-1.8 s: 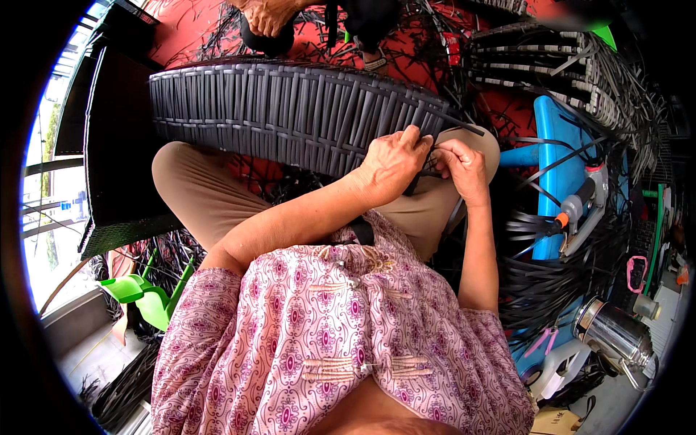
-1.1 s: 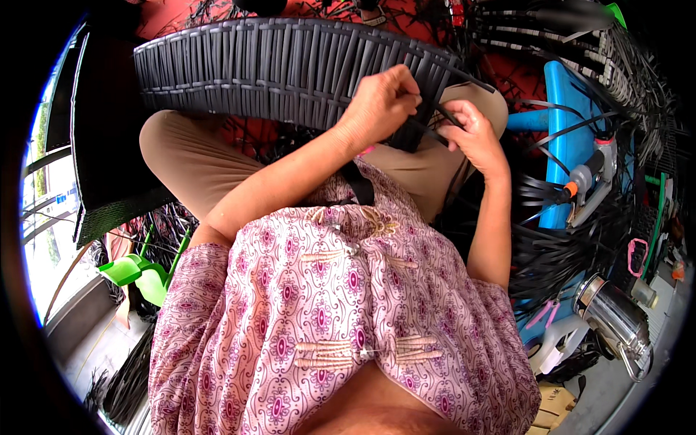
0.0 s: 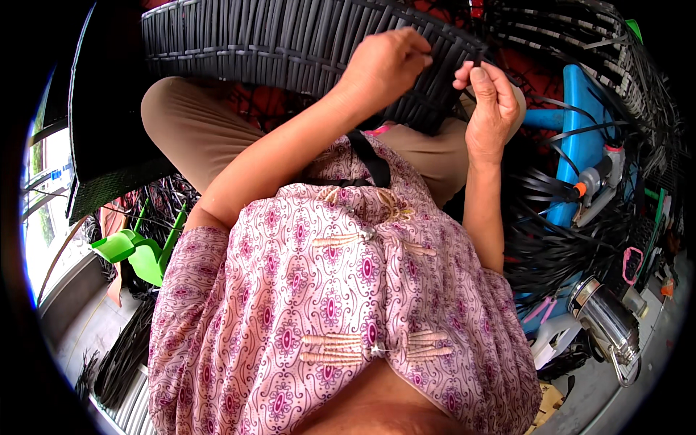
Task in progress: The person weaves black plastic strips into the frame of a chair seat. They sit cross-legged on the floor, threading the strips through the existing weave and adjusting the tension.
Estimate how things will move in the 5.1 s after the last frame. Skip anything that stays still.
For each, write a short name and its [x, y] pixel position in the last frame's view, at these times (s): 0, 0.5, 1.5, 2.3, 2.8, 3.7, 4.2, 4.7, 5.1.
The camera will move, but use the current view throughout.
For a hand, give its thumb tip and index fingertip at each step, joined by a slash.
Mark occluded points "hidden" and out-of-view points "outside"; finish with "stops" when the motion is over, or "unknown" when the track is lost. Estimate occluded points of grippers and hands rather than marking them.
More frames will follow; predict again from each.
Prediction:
black plastic weaving strip: [462, 85] [444, 63] [418, 69] [435, 62] [430, 60] [428, 68] [418, 76] [401, 62] [383, 50]
left hand: [429, 61]/[424, 51] [423, 71]/[419, 52] [397, 71]/[391, 63] [401, 51]/[385, 43] [404, 52]/[392, 51] [394, 57]/[384, 42] [386, 69]/[384, 53] [391, 61]/[392, 47] [357, 47]/[351, 43]
right hand: [474, 71]/[467, 63] [448, 73]/[450, 68] [431, 73]/[435, 58] [444, 62]/[435, 61] [441, 59]/[430, 57] [437, 69]/[428, 69] [428, 90]/[428, 85] [410, 67]/[411, 65] [400, 54]/[407, 38]

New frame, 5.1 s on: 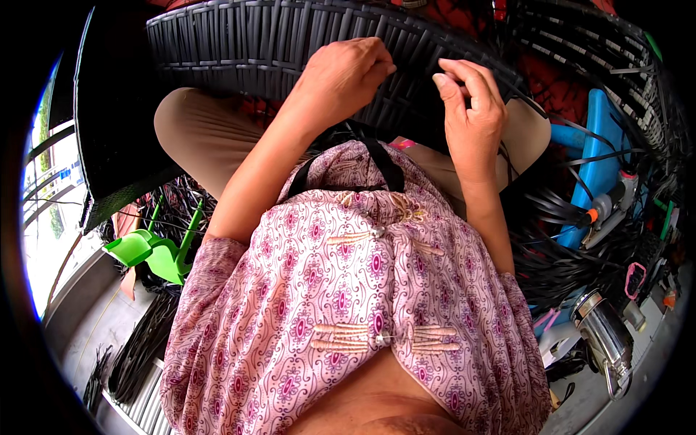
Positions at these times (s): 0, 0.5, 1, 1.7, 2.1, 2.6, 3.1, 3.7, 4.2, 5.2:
black plastic weaving strip: [415, 72] [430, 62] [414, 64] [416, 64] [415, 60] [413, 57] [414, 60] [413, 57] [411, 62] [404, 63]
left hand: [388, 65]/[382, 61] [400, 63]/[384, 52] [395, 61]/[389, 53] [404, 65]/[395, 54] [405, 61]/[391, 51] [400, 60]/[399, 52] [404, 63]/[389, 51] [401, 58]/[394, 49] [399, 58]/[388, 45] [399, 64]/[393, 55]
right hand: [434, 77]/[442, 62] [433, 69]/[426, 64] [418, 71]/[421, 66] [421, 73]/[424, 67] [420, 70]/[422, 66] [421, 70]/[422, 65] [419, 71]/[421, 66] [417, 69]/[419, 64] [416, 69]/[417, 64] [412, 67]/[411, 61]

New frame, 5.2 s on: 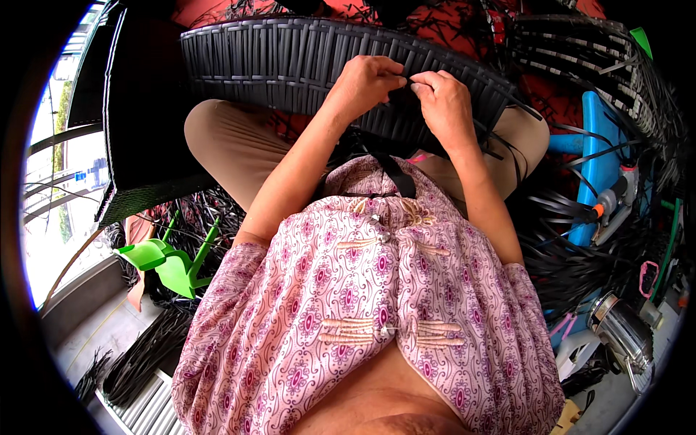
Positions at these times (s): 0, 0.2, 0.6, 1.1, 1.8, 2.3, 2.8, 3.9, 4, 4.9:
black plastic weaving strip: [408, 80] [397, 85] [370, 80] [387, 73] [374, 72] [352, 70] [367, 78] [345, 65] [344, 66] [319, 59]
left hand: [403, 82]/[398, 74] [389, 80]/[385, 76] [359, 80]/[357, 78] [373, 73]/[361, 66] [367, 74]/[365, 66] [337, 72]/[335, 71] [323, 64]/[325, 66] [338, 67]/[337, 60] [338, 67]/[335, 64] [312, 57]/[303, 55]
right hand: [415, 83]/[414, 79] [406, 82]/[409, 77] [371, 86]/[372, 72] [393, 78]/[391, 76] [380, 71]/[385, 72] [374, 70]/[381, 52] [376, 70]/[371, 68] [346, 63]/[355, 66] [344, 64]/[352, 64] [318, 63]/[321, 60]

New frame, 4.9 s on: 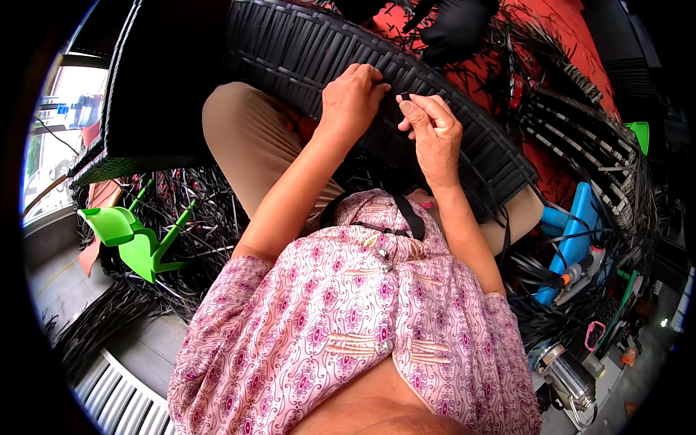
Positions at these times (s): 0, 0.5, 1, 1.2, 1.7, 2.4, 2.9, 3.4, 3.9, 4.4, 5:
black plastic weaving strip: [403, 98] [392, 86] [376, 74] [369, 72] [370, 85] [376, 91] [379, 88] [379, 84] [366, 54] [352, 56] [350, 75]
left hand: [385, 85]/[375, 78] [384, 83]/[381, 79] [366, 78]/[368, 71] [360, 77]/[366, 68] [366, 90]/[362, 82] [365, 92]/[365, 84] [364, 95]/[364, 85] [368, 79]/[368, 71] [346, 48]/[344, 50] [328, 41]/[326, 46] [345, 79]/[341, 76]
right hand: [404, 102]/[404, 98] [397, 94]/[400, 89] [378, 81]/[379, 85] [376, 77]/[375, 81] [374, 88]/[378, 89] [372, 100]/[389, 88] [391, 99]/[389, 84] [376, 98]/[386, 83] [392, 61]/[403, 48] [393, 67]/[404, 52] [347, 87]/[352, 75]

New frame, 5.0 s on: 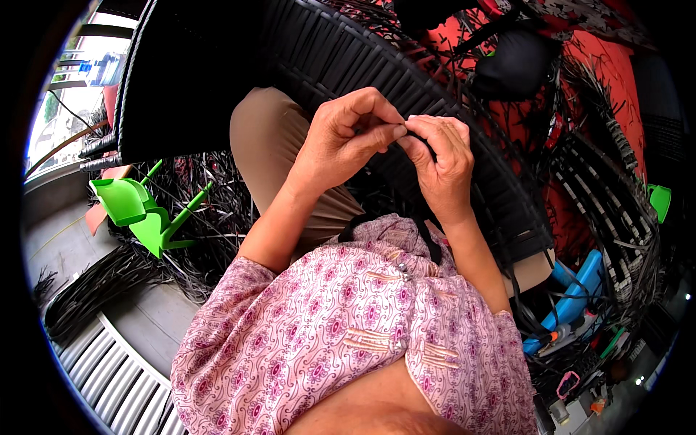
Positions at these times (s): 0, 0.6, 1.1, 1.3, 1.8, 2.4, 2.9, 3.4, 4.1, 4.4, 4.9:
black plastic weaving strip: [407, 126] [432, 117] [416, 107] [415, 104] [411, 103] [398, 100] [384, 87] [394, 82] [390, 80] [384, 80] [381, 81]
left hand: [401, 131]/[397, 127] [405, 107]/[399, 94] [400, 102]/[402, 91] [399, 101]/[403, 90] [401, 104]/[403, 91] [380, 89]/[379, 89] [361, 59]/[366, 60] [379, 81]/[380, 71] [382, 78]/[376, 73] [375, 79]/[374, 71] [370, 83]/[381, 64]
right hand: [400, 138]/[409, 124] [431, 125]/[433, 120] [420, 118]/[425, 111] [417, 117]/[422, 110] [413, 109]/[416, 107] [394, 121]/[422, 98] [384, 94]/[386, 90] [396, 94]/[402, 85] [384, 89]/[400, 78] [382, 85]/[395, 73] [381, 89]/[393, 79]

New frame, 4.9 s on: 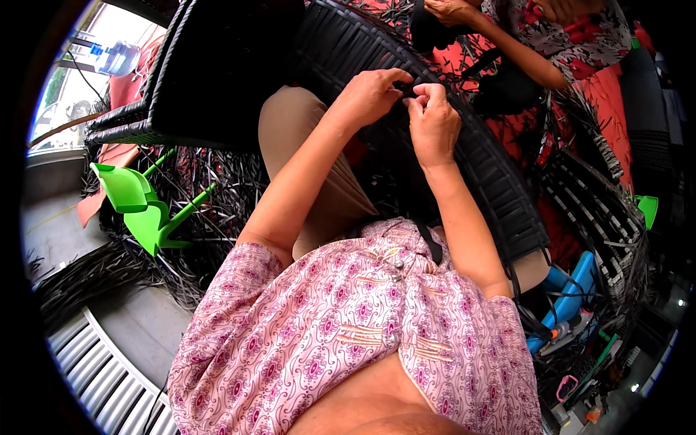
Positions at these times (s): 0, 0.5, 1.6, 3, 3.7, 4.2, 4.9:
black plastic weaving strip: [408, 91] [417, 86] [378, 89] [387, 81] [385, 69] [381, 67] [355, 46]
left hand: [398, 92]/[408, 77] [407, 81]/[405, 80] [372, 84]/[368, 83] [381, 74]/[373, 69] [381, 71]/[383, 66] [376, 66]/[375, 69] [343, 35]/[345, 36]
right hand: [408, 98]/[420, 90] [423, 88]/[425, 89] [376, 94]/[381, 84] [393, 85]/[396, 84] [390, 76]/[397, 83] [382, 70]/[390, 77] [354, 55]/[360, 42]

